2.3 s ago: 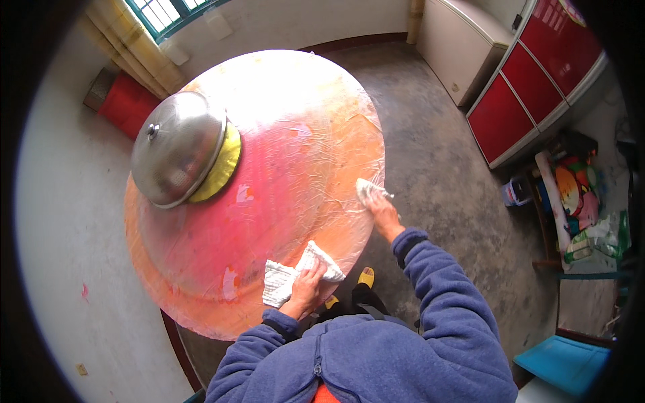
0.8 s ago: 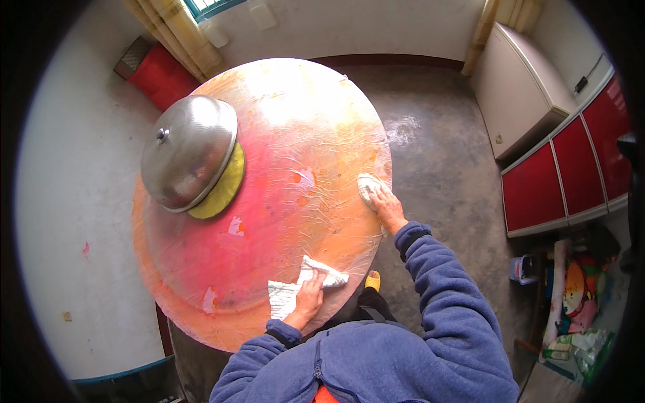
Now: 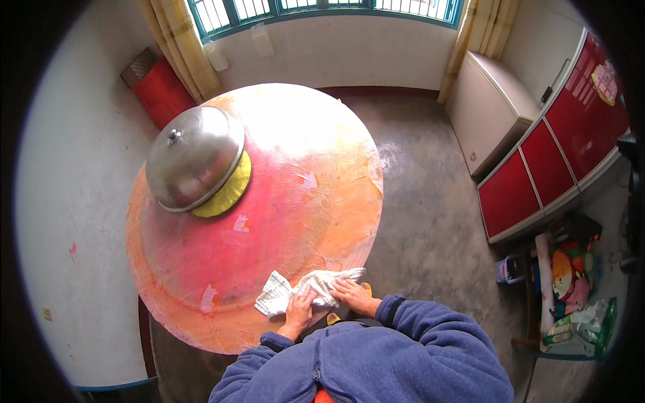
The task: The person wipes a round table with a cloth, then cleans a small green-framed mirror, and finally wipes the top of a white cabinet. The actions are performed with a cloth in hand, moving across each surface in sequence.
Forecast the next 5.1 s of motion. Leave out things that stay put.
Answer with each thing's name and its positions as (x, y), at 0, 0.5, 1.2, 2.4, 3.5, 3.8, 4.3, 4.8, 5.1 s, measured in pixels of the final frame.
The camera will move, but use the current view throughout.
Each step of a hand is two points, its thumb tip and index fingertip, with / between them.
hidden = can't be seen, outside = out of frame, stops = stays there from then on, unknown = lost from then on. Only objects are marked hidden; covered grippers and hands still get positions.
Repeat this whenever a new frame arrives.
larger white woven cloth: (282, 294) (296, 284) (304, 276) (368, 241) (521, 280) (537, 263) (521, 256) (519, 258) (523, 262)
smaller white woven cloth: (335, 281) (340, 228) (355, 156) (383, 262) (522, 297) (534, 279) (526, 259) (521, 261) (525, 265)
small white tissue scrap: hidden hidden hidden hidden (537, 277) (545, 262) (537, 268) stops
left hand: (310, 304)/(317, 294) (315, 283)/(315, 269) (322, 273)/(317, 261) (367, 243)/(372, 242) (528, 273)/(520, 281) (539, 267)/(530, 270) (525, 255)/(517, 256) (521, 255)/(513, 258) (527, 258)/(518, 260)
right hand: (341, 298)/(332, 290) (353, 237)/(346, 233) (358, 160)/(353, 160) (379, 276)/(384, 262) (537, 284)/(530, 280) (545, 269)/(538, 268) (536, 270)/(532, 271) (532, 271)/(530, 271) (533, 266)/(530, 267)

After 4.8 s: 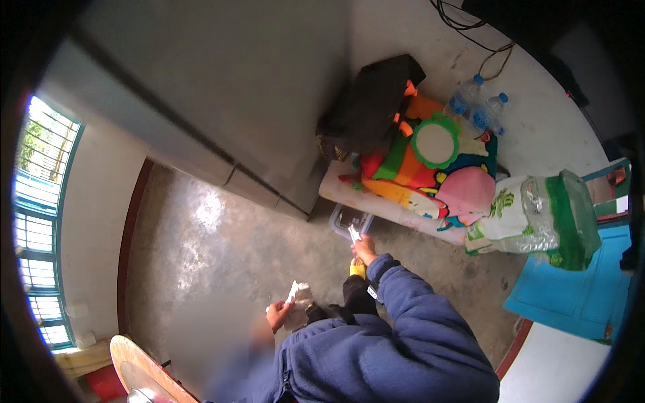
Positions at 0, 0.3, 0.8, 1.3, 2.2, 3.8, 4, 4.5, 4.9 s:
larger white woven cloth: (296, 302) (302, 304) (318, 250) (343, 263) (334, 273) (253, 324) stops
smaller white woven cloth: (304, 296) (313, 296) (335, 249) (436, 199) (431, 218) (306, 324) (313, 316) (298, 310) (308, 317)
small green-framed mirror: (435, 143) (435, 143) (435, 143) (435, 143) (392, 182) (228, 269) stops
small white tissue scrap: (354, 234) (356, 220) hidden hidden hidden hidden hidden hidden hidden
left hand: (291, 304)/(291, 307) (298, 304)/(296, 309) (322, 258)/(323, 257) (331, 250)/(334, 261) (339, 249)/(339, 231) (228, 298)/(231, 293) stops
right hand: (355, 240)/(353, 240) (354, 223)/(356, 220) (334, 260)/(328, 250) (449, 167)/(444, 174) (425, 181)/(420, 180) (291, 319)/(281, 312) (293, 306)/(292, 300) (298, 297)/(277, 272) (302, 300)/(288, 289)

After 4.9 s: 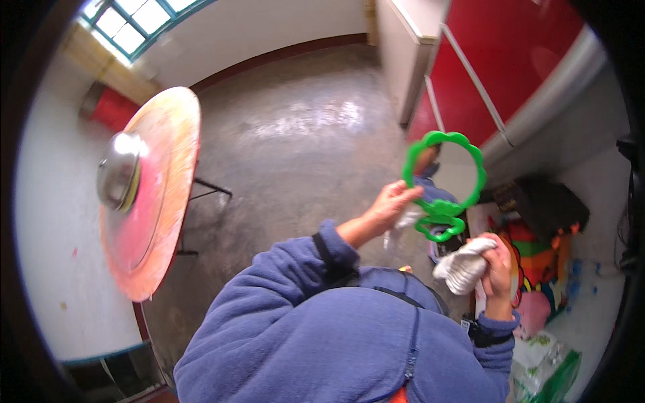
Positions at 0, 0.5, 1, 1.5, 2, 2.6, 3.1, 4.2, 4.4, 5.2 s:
larger white woven cloth: (404, 222) (397, 227) (395, 234) (399, 247) (401, 253) (401, 253) (403, 258) (400, 252) (398, 245) (398, 252)
smaller white woven cloth: (464, 266) (454, 267) (467, 239) (457, 212) (445, 203) (460, 203) (444, 232) (453, 241) (469, 239) (463, 210)
small green-framed mirror: (444, 173) (436, 171) (436, 185) (443, 197) (451, 206) (452, 210) (457, 224) (457, 220) (450, 209) (454, 223)
left hand: (420, 189)/(422, 191) (413, 189)/(420, 186) (413, 199)/(418, 196) (420, 212)/(426, 211) (427, 220)/(435, 216) (432, 224)/(441, 217) (435, 234)/(443, 235) (429, 217)/(434, 224) (426, 207)/(431, 212) (430, 227)/(437, 228)
right hand: (482, 252)/(480, 236) (468, 252)/(466, 239) (482, 220)/(486, 205) (459, 222)/(470, 197) (448, 205)/(449, 179) (463, 211)/(459, 187) (451, 241)/(439, 226) (452, 249)/(446, 238) (471, 254)/(467, 243) (459, 220)/(454, 199)

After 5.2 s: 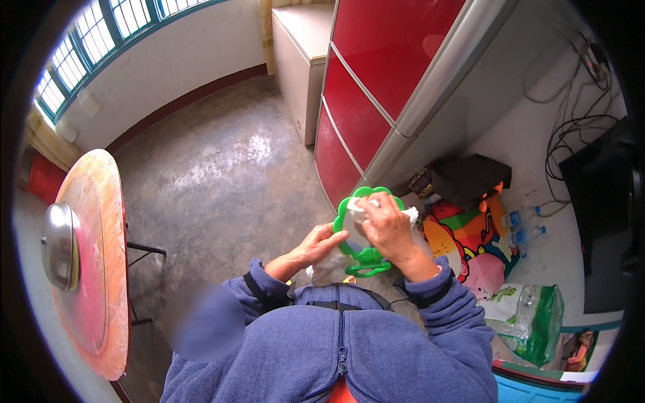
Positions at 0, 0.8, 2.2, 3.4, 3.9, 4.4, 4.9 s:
larger white woven cloth: (324, 264) (327, 265) (321, 248) (321, 254) (324, 260) (327, 260) (326, 249)
smaller white woven cloth: (371, 210) (381, 211) (413, 214) (376, 210) (364, 212) (384, 192) (415, 206)
small green-framed mirror: (369, 224) (370, 228) (359, 206) (357, 207) (362, 212) (363, 216) (359, 203)
left hand: (347, 233)/(354, 233) (348, 233)/(356, 236) (330, 212)/(339, 211) (335, 215)/(344, 210) (338, 219)/(347, 216) (340, 220)/(350, 218) (332, 212)/(342, 209)
right hand: (370, 219)/(359, 202) (381, 221)/(375, 204) (420, 219)/(414, 207) (381, 233)/(373, 211) (352, 229)/(345, 218) (383, 203)/(381, 189) (420, 210)/(422, 193)

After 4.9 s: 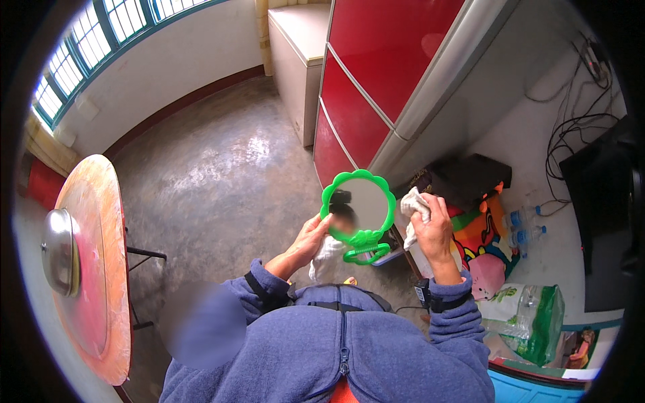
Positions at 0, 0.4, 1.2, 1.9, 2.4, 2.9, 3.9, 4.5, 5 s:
smaller white woven cloth: (414, 210) (365, 223) (409, 228) (365, 218) (363, 219) (401, 224) (408, 230) (407, 238) (406, 241)
right hand: (419, 214)/(422, 196) (358, 243)/(346, 231) (413, 222)/(409, 212) (363, 235)/(351, 221) (352, 238)/(341, 224) (403, 224)/(397, 215) (415, 225)/(409, 213) (415, 231)/(409, 220) (411, 234)/(407, 224)

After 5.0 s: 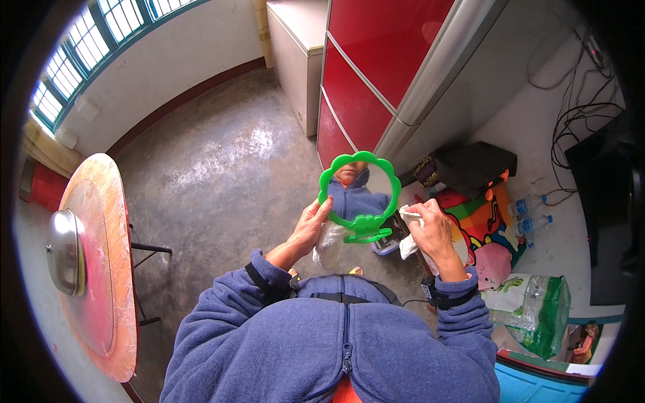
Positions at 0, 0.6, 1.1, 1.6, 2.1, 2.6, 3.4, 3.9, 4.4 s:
larger white woven cloth: (329, 239) (334, 242) (357, 235) (349, 226) (373, 200) (391, 217) (483, 276) (513, 242) (514, 237)
smaller white woven cloth: (410, 229) (406, 257) (422, 256) (416, 242) (439, 207) (450, 193) (456, 257) (481, 239) (476, 250)
small green-framed mirror: (359, 189) (368, 197) (392, 192) (395, 179) (438, 139) (460, 126) (477, 211) (506, 215) (501, 214)
left hand: (330, 199)/(336, 202) (337, 204)/(344, 206) (358, 198)/(366, 200) (355, 185)/(364, 181) (373, 157)/(383, 147) (406, 289)/(435, 268) (496, 336)/(504, 350) (523, 290)/(529, 301) (520, 284)/(532, 289)
right hand: (416, 222)/(411, 211) (394, 237)/(400, 239) (418, 235)/(418, 238) (414, 221)/(411, 207) (448, 177)/(443, 169) (468, 167)/(462, 159) (473, 239)/(469, 238) (499, 230)/(495, 228) (490, 240)/(483, 238)

